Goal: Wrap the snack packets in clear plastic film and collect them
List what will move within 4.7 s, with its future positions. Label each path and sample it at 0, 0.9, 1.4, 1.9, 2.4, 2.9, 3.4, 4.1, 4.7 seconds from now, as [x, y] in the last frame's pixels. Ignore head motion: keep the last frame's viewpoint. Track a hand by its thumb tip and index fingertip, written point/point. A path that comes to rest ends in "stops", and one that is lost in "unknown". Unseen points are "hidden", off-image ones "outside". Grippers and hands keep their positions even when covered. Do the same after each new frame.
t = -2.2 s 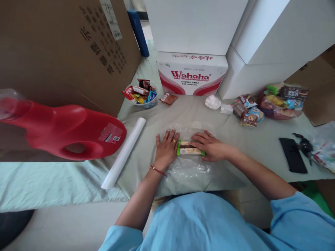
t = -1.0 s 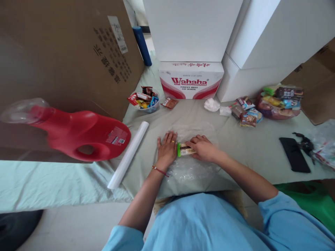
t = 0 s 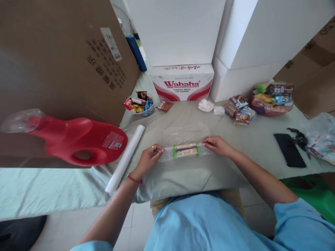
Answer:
green-edged cracker packet: [186, 150] [186, 148] [185, 149] [184, 148] [185, 148] [188, 148] [180, 148] [188, 147] [182, 152]
clear plastic film sheet: [186, 146] [183, 147] [185, 149] [186, 148] [189, 147] [192, 148] [180, 147] [188, 146] [182, 152]
left hand: [164, 151]/[163, 152] [181, 154]/[187, 148] [165, 146]/[152, 131] [158, 159]/[164, 158] [173, 152]/[172, 156] [185, 162]/[186, 151] [184, 162]/[189, 156] [184, 143]/[182, 144] [184, 144]/[180, 147]
right hand: [203, 145]/[203, 148] [184, 140]/[181, 142] [188, 155]/[181, 156] [187, 157]/[181, 154] [187, 156]/[180, 155] [203, 145]/[205, 142] [182, 144]/[182, 146] [181, 164]/[175, 156] [186, 156]/[181, 149]

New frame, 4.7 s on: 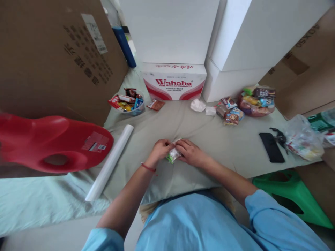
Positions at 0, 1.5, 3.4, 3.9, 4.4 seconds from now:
green-edged cracker packet: [174, 153] [222, 123] stops
red bowl of snacks: [257, 102] [256, 99] hidden [260, 82] [260, 82]
left hand: [177, 144]/[172, 148] [162, 153]/[161, 157] unknown
right hand: [178, 156]/[173, 149] [244, 117]/[247, 112] unknown

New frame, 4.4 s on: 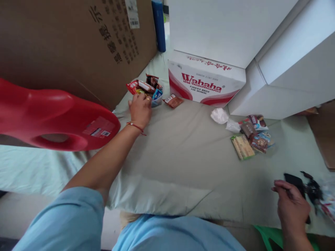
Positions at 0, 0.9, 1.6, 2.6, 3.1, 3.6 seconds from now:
clear plastic tub: [149, 96] [188, 95] outside [289, 135] stops
bunch of assorted snack packets: [147, 89] [196, 111] [193, 109] stops
brown cookie packet: [260, 144] [260, 144] [260, 144] [260, 143] [318, 129] hidden
left hand: [148, 100]/[148, 106] [190, 108]/[185, 112] [199, 170]/[198, 171] [154, 183]/[155, 180] stops
right hand: [277, 185]/[274, 182] [261, 197]/[260, 197] [324, 172]/[315, 167] [254, 141]/[256, 143] [314, 133]/[324, 133] [288, 115]/[287, 121]

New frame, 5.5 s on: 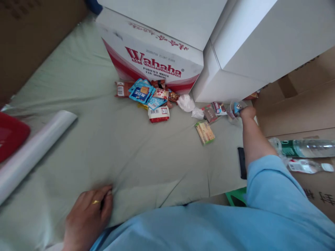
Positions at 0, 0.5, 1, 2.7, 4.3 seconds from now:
brown packet with red edge: [209, 113] [209, 113] [210, 109] [241, 113] hidden

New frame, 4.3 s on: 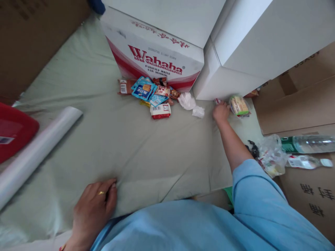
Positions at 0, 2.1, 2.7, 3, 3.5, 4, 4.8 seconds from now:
chocolate biscuit packet: [219, 103] [248, 105] stops
crumpled clear plastic film: [198, 112] [198, 112] [200, 113] [179, 144] [181, 155] [176, 148] [175, 146]
left hand: [116, 185]/[117, 182] [114, 186]/[116, 183] [104, 192]/[107, 188] [151, 164]/[152, 144] [163, 162]/[167, 149] [169, 160]/[170, 156] [158, 149]/[157, 149]
right hand: [218, 105]/[218, 104] [269, 97]/[261, 95] [201, 113]/[203, 114] [186, 150]/[187, 145] [194, 150]/[197, 151] [185, 144]/[188, 146] [191, 154]/[194, 153]

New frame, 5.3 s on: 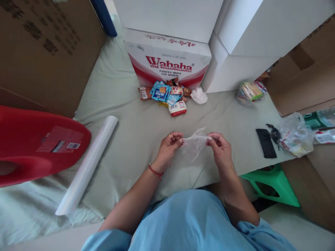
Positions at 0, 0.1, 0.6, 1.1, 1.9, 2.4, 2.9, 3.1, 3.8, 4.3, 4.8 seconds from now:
crumpled clear plastic film: [195, 144] [197, 147] [201, 142] [197, 143] [195, 137] [193, 134] [190, 138] [192, 147] [198, 145] [192, 140] [193, 147]
left hand: [184, 140]/[182, 137] [183, 139]/[182, 138] [190, 147]/[177, 127] [183, 142]/[180, 142] [189, 146]/[184, 136] [177, 137]/[174, 139] [163, 131]/[159, 133] [164, 132]/[160, 131] [189, 131]/[187, 136] [189, 148]/[192, 138] [176, 160]/[176, 149]
right hand: [208, 138]/[207, 139] [215, 138]/[214, 139] [219, 140]/[220, 141] [221, 138]/[222, 137] [194, 144]/[194, 146] [204, 145]/[204, 146] [220, 159]/[216, 159] [226, 157]/[221, 154] [216, 142]/[215, 143] [211, 148]/[209, 147] [225, 135]/[221, 139]

